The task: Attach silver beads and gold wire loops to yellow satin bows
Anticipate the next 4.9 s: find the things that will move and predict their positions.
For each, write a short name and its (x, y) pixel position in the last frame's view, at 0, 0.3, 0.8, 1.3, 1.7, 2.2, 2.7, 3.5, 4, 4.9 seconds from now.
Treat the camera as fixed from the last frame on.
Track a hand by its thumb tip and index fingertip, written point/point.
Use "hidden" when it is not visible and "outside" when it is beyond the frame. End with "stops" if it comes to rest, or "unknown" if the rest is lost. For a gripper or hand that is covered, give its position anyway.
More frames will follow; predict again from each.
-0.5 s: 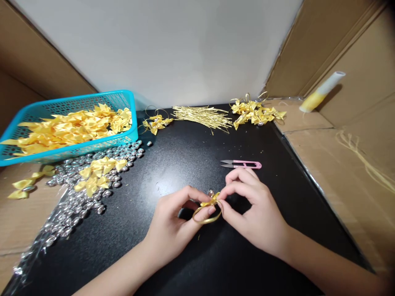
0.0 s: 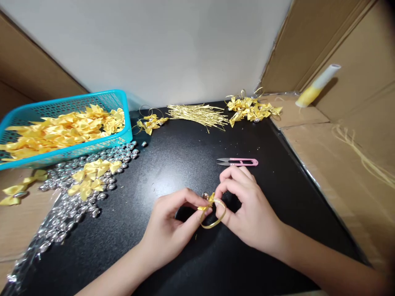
yellow bow with bead and gold loop: (209, 203) (207, 204) (208, 207) (206, 210) (209, 209) (207, 204) (216, 211) (206, 212) (205, 209) (212, 201)
left hand: (207, 212)/(207, 213) (207, 212)/(206, 211) (209, 210)/(204, 212) (211, 211)/(208, 216) (212, 217)/(212, 218) (210, 208)/(208, 203) (206, 202)/(208, 208) (206, 215)/(191, 228) (208, 222)/(187, 239) (209, 205)/(203, 198)
right hand: (214, 199)/(218, 204) (217, 203)/(216, 205) (215, 207)/(225, 216) (215, 206)/(226, 220) (220, 209)/(231, 223) (220, 212)/(218, 206) (212, 195)/(218, 205) (223, 209)/(214, 216) (224, 213)/(211, 223) (227, 193)/(230, 196)

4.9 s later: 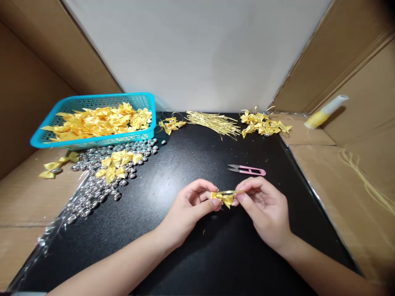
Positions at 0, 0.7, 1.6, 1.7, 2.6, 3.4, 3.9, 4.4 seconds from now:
yellow bow with bead and gold loop: (225, 198) (235, 203) (249, 85) (254, 66) (190, 101) (179, 110) hidden hidden
left hand: (223, 201)/(216, 195) (226, 203)/(225, 200) (252, 118)/(252, 77) (248, 89)/(248, 74) (198, 68)/(195, 118) unknown
right hand: (239, 194)/(241, 196) (249, 188)/(248, 199) unknown

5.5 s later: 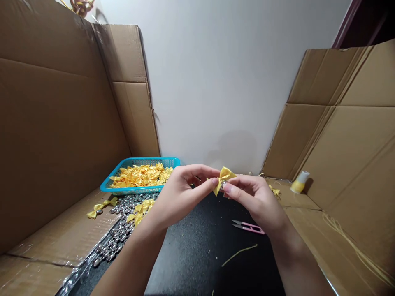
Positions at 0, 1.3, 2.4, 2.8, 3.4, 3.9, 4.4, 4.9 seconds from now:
yellow bow with bead and gold loop: hidden hidden hidden hidden hidden (262, 193) (264, 204) (268, 198)
left hand: (221, 180)/(225, 179) (229, 187)/(229, 191) (257, 180)/(255, 177) (256, 177)/(255, 176) (256, 201)/(258, 204) (269, 195)/(268, 204) (267, 189)/(263, 198) (272, 181)/(267, 183)
right hand: (222, 186)/(222, 195) (280, 170)/(281, 173) (260, 194)/(262, 192) (259, 190)/(259, 188) (260, 192)/(261, 192) (267, 196)/(265, 196) (267, 194)/(262, 196) (276, 193)/(273, 190)

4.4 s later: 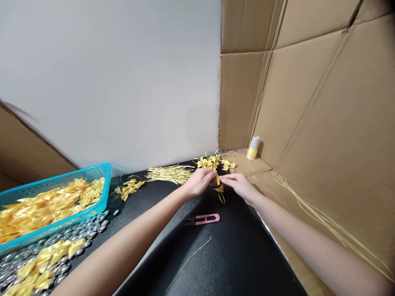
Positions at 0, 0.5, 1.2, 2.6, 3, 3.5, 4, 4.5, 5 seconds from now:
yellow bow with bead and gold loop: (219, 188) (223, 180) (223, 180) hidden hidden hidden hidden hidden hidden
left hand: (217, 172)/(215, 184) (223, 160)/(218, 164) (223, 155)/(220, 163) outside outside/(54, 270) outside/(12, 284) outside/(3, 290) (122, 234)/(123, 221) (132, 180)/(130, 175)
right hand: (218, 178)/(216, 180) (230, 172)/(228, 168) (231, 167)/(230, 164) (224, 188)/(224, 188) (220, 207)/(221, 198) (227, 219)/(226, 211) (234, 217)/(229, 214) (231, 225)/(227, 220) (207, 220)/(206, 219)

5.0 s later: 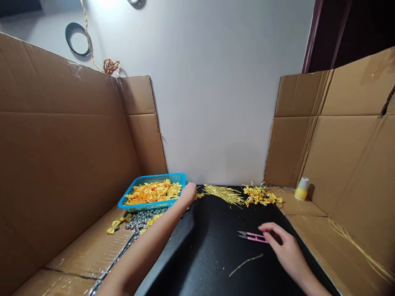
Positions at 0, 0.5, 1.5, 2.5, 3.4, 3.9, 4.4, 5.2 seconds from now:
yellow bow with bead and gold loop: hidden (213, 190) (226, 194) (224, 197) (223, 197) (220, 198) (223, 194) (212, 205)
yellow bow with bead and gold loop: hidden (221, 221) (221, 221) (221, 221) (221, 221) (221, 221) (221, 221) (224, 239)
left hand: (203, 186)/(200, 182) (212, 174)/(208, 175) (224, 198)/(218, 202) (220, 195)/(219, 203) (220, 196)/(219, 205) (217, 188)/(216, 186) (224, 195)/(226, 193) (213, 207)/(210, 210)
right hand: (262, 229)/(258, 230) (209, 199)/(211, 194) (225, 187)/(222, 186) (229, 191)/(226, 184) (227, 200)/(224, 200) (226, 197)/(226, 202) (227, 194)/(226, 196) (221, 224)/(226, 225)

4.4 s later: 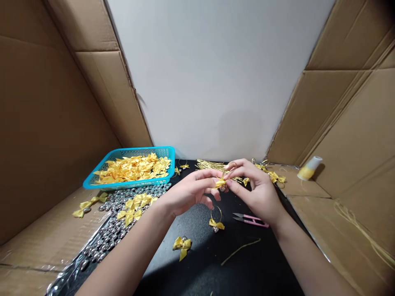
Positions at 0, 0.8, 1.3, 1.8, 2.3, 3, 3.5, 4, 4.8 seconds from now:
yellow bow with bead and gold loop: (222, 183) (205, 186) stops
yellow bow with bead and gold loop: (216, 224) (217, 225) (230, 200) (237, 191) (236, 192) (235, 191) (235, 190) (234, 190) (200, 185)
left hand: (223, 182)/(225, 179) (206, 188)/(201, 191) (232, 188)/(232, 195) (243, 197)/(237, 183) (242, 199)/(237, 180) (237, 198)/(225, 189) (239, 197)/(226, 188) (238, 194)/(223, 191) (199, 189)/(199, 187)
right hand: (227, 181)/(226, 184) (215, 208)/(220, 209) (229, 184)/(226, 189) (252, 182)/(245, 188) (263, 178)/(258, 188) (262, 183)/(262, 182) (267, 174)/(265, 172) (278, 173)/(276, 174) (182, 259)/(185, 242)

